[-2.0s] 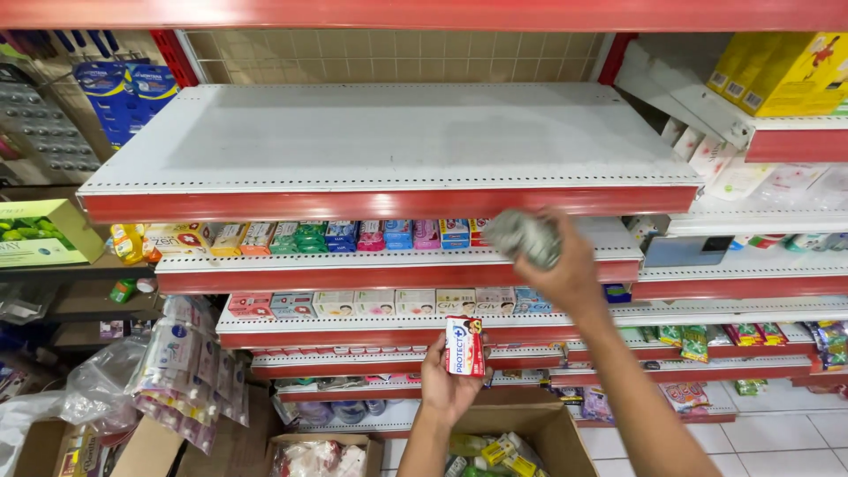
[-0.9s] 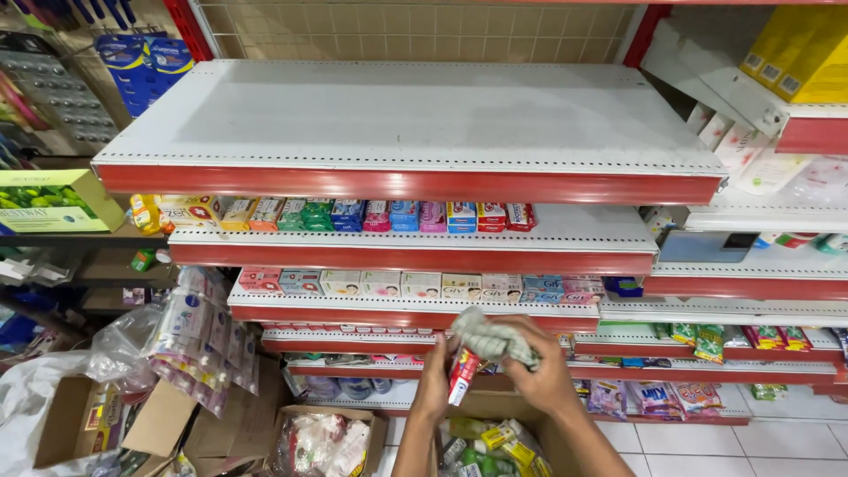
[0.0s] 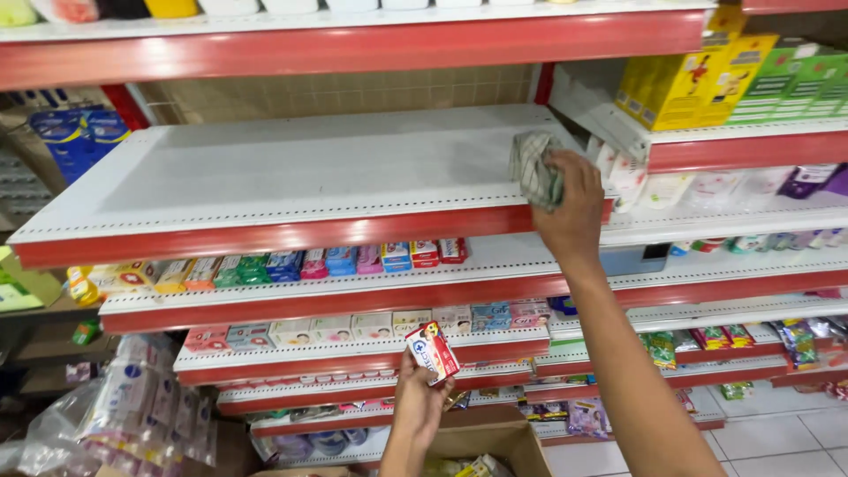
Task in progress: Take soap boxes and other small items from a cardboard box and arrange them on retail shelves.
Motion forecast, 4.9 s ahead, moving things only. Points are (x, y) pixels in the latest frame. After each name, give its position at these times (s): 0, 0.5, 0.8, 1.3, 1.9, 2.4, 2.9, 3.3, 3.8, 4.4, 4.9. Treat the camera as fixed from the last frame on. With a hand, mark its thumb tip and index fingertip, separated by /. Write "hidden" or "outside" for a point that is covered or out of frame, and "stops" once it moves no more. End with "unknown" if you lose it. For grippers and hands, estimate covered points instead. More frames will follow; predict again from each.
green checked cloth: (535, 168) (572, 175) (572, 175) (572, 175) (572, 175) (572, 175) (572, 175) (572, 175) (572, 175) (416, 318) (443, 351)
red and white Protect soap box: (432, 352) (446, 313) (460, 273) (456, 248) stops
white Protect soap box: hidden hidden hidden hidden hidden outside outside (472, 452) (429, 398) (428, 377) (406, 398)
left hand: (432, 366)/(421, 339) (450, 335)/(431, 318) (460, 288)/(449, 277) (452, 289)/(446, 275) (424, 356)/(421, 340) outside outside (434, 470)/(433, 464) (396, 391)/(430, 369) (383, 364)/(427, 349) (382, 387)/(407, 371)
right hand: (535, 190)/(547, 161) (494, 288)/(499, 255) (474, 301)/(472, 273) (466, 251)/(467, 239) (476, 255)/(483, 235) outside outside (484, 463)/(489, 443) (533, 250)/(548, 242) (422, 342)/(421, 315) (442, 379)/(440, 350)

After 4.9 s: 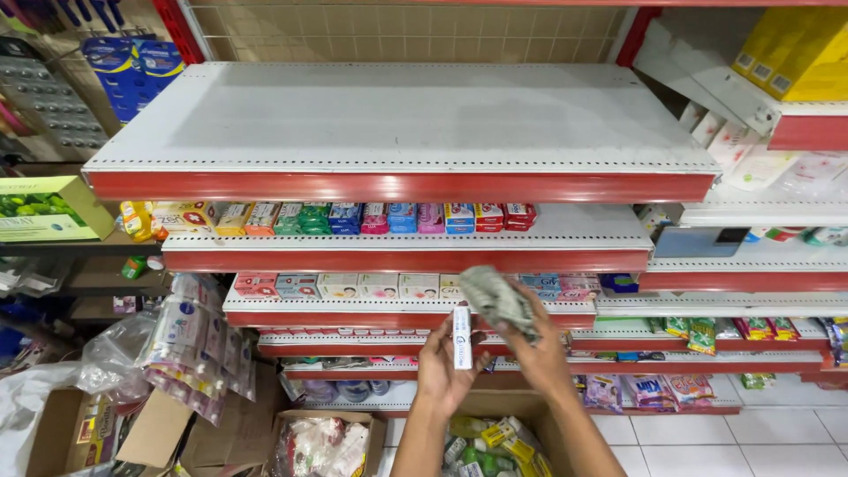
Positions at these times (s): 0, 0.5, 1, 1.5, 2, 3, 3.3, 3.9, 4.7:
green checked cloth: (498, 301) (497, 335) (467, 369) (628, 123) (673, 134) stops
white Protect soap box: (461, 338) (458, 373) (447, 322) (487, 326) (530, 298) (556, 227) (556, 224) stops
left hand: (441, 325)/(465, 314) (467, 378)/(471, 328) (438, 324)/(465, 330) (495, 335)/(465, 309) (525, 302)/(509, 289) (542, 287)/(532, 249) (545, 285)/(532, 246) (479, 390)/(474, 361) outside/(441, 445)
right hand: (501, 324)/(500, 298) (509, 360)/(502, 350) (464, 402)/(467, 365) (630, 162)/(647, 126) (584, 289)/(596, 276) (558, 241)/(565, 222) (558, 236)/(564, 220) (534, 420)/(530, 407) outside

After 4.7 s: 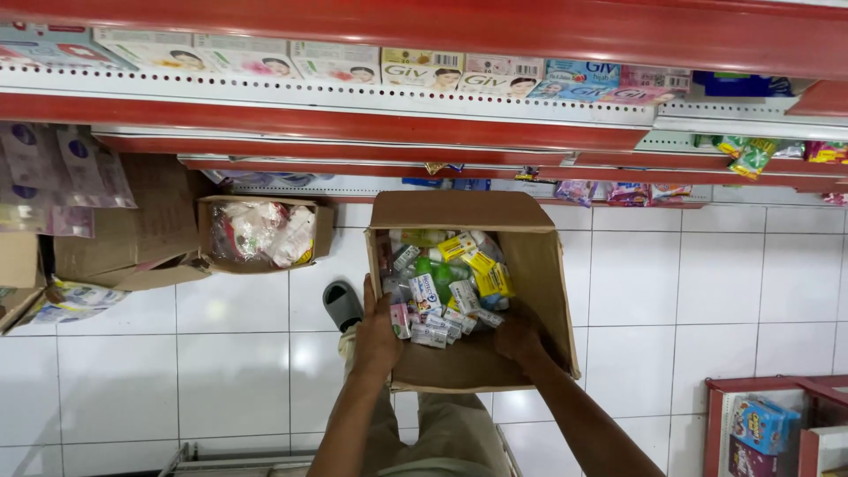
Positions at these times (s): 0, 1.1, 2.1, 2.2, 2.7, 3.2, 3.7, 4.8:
green checked cloth: hidden hidden (543, 374) (697, 230) (606, 338) outside hidden hidden
white Protect soap box: (488, 318) (456, 184) (461, 156) (471, 192) (459, 197) (524, 223) (563, 164) outside
left hand: (395, 337)/(389, 291) (388, 240)/(477, 229) (455, 249)/(539, 236) (484, 277)/(530, 243) (440, 285)/(567, 272) (650, 385)/(648, 298) (659, 292)/(701, 232) (719, 84)/(719, 26)

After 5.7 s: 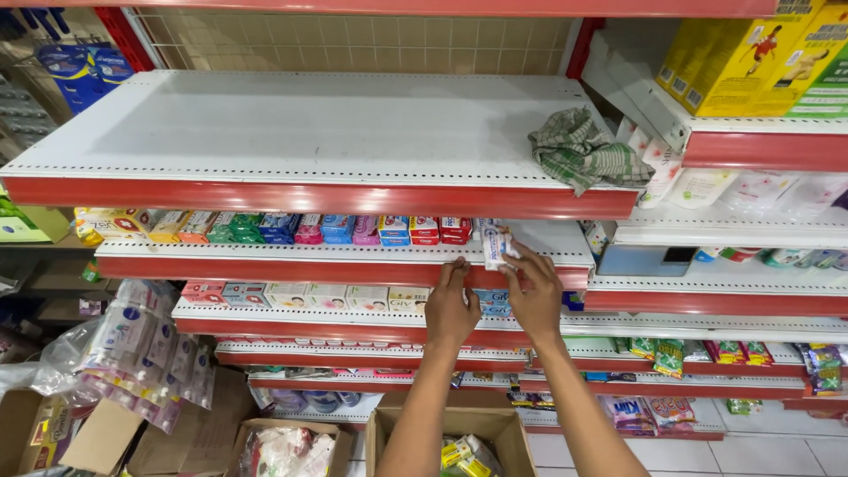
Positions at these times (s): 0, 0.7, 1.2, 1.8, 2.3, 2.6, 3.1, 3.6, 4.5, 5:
green checked cloth: (587, 152) (587, 152) (587, 152) (587, 152) (587, 152) (587, 152) (587, 152) (587, 152) (486, 336) (444, 362)
white Protect soap box: (497, 246) (487, 226) (489, 225) (497, 232) stops
white Protect soap box: hidden hidden hidden outside outside outside (445, 452) (434, 355) (427, 350) (427, 406)
left hand: (469, 290)/(467, 263) (468, 292)/(465, 263) (469, 291)/(465, 262) (419, 383)/(414, 360) outside/(351, 456) outside/(354, 460) (379, 408)/(406, 408) (386, 348)/(420, 333) (400, 347)/(418, 337) (404, 375)/(437, 370)
right hand: (503, 268)/(503, 258) (497, 224)/(499, 212) (490, 229)/(494, 214) (498, 368)/(495, 360) outside outside (458, 426)/(440, 440) (502, 271)/(501, 271) (484, 371)/(479, 333) (465, 390)/(458, 350)

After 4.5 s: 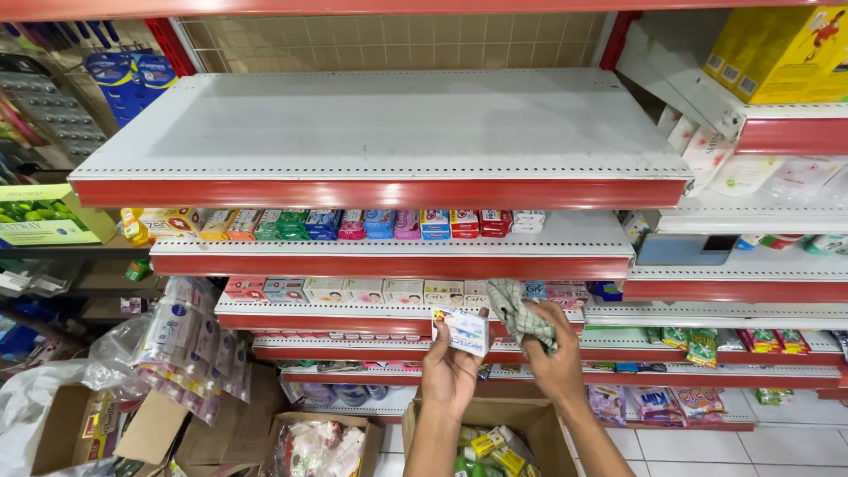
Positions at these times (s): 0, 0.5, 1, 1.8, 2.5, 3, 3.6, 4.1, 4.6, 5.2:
green checked cloth: (521, 314) (482, 338) (477, 427) (632, 149) stops
white Protect soap box: (461, 330) (464, 382) (450, 363) (506, 310) (535, 260) (531, 249) (528, 231) stops
left hand: (442, 324)/(457, 315) (449, 349)/(479, 344) (438, 354)/(475, 328) (519, 323)/(497, 298) (533, 280)/(521, 259) (526, 275)/(517, 249) (522, 280)/(516, 251) (521, 281)/(518, 253) (512, 312)/(503, 280) (414, 474)/(403, 443)
right hand: (522, 345)/(516, 310) (505, 362)/(497, 326) (510, 445)/(486, 423) (628, 199)/(662, 186) (555, 281)/(556, 256) (545, 270)/(544, 251) (538, 248)/(539, 231) (536, 243)/(537, 225) (541, 247)/(551, 223) outside

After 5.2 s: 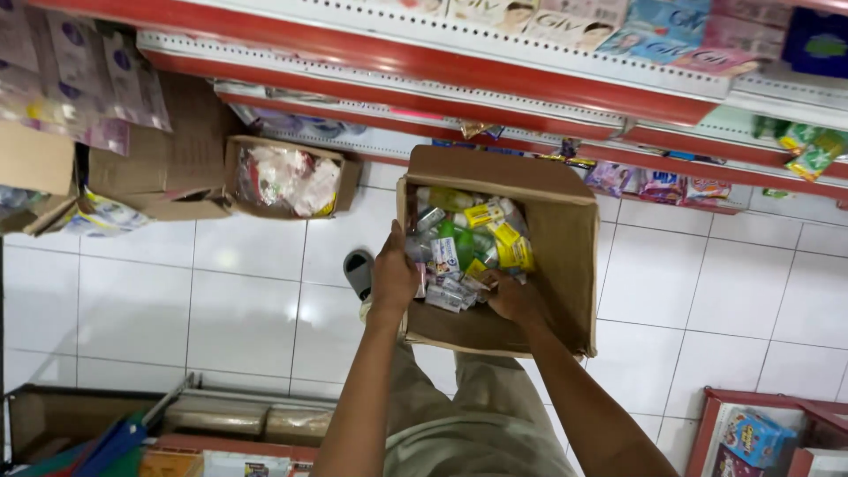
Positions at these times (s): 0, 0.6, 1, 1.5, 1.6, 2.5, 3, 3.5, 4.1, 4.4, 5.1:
green checked cloth: hidden hidden hidden hidden hidden (820, 184) (759, 252) (646, 265) hidden hidden hidden
white Protect soap box: (445, 256) (441, 256) (470, 229) (614, 228) (637, 233) (677, 226) (653, 308) (611, 178) (650, 169) outside outside
left hand: (406, 259)/(393, 223) (401, 259)/(389, 223) (430, 237)/(425, 220) (543, 165)/(644, 164) (564, 166)/(677, 165) (636, 175)/(671, 156) (633, 243)/(710, 194) (566, 152)/(655, 152) (621, 157)/(646, 101) outside/(763, 15) outside
right hand: (479, 293)/(482, 277) (442, 271)/(454, 274) (490, 240)/(484, 232) unknown

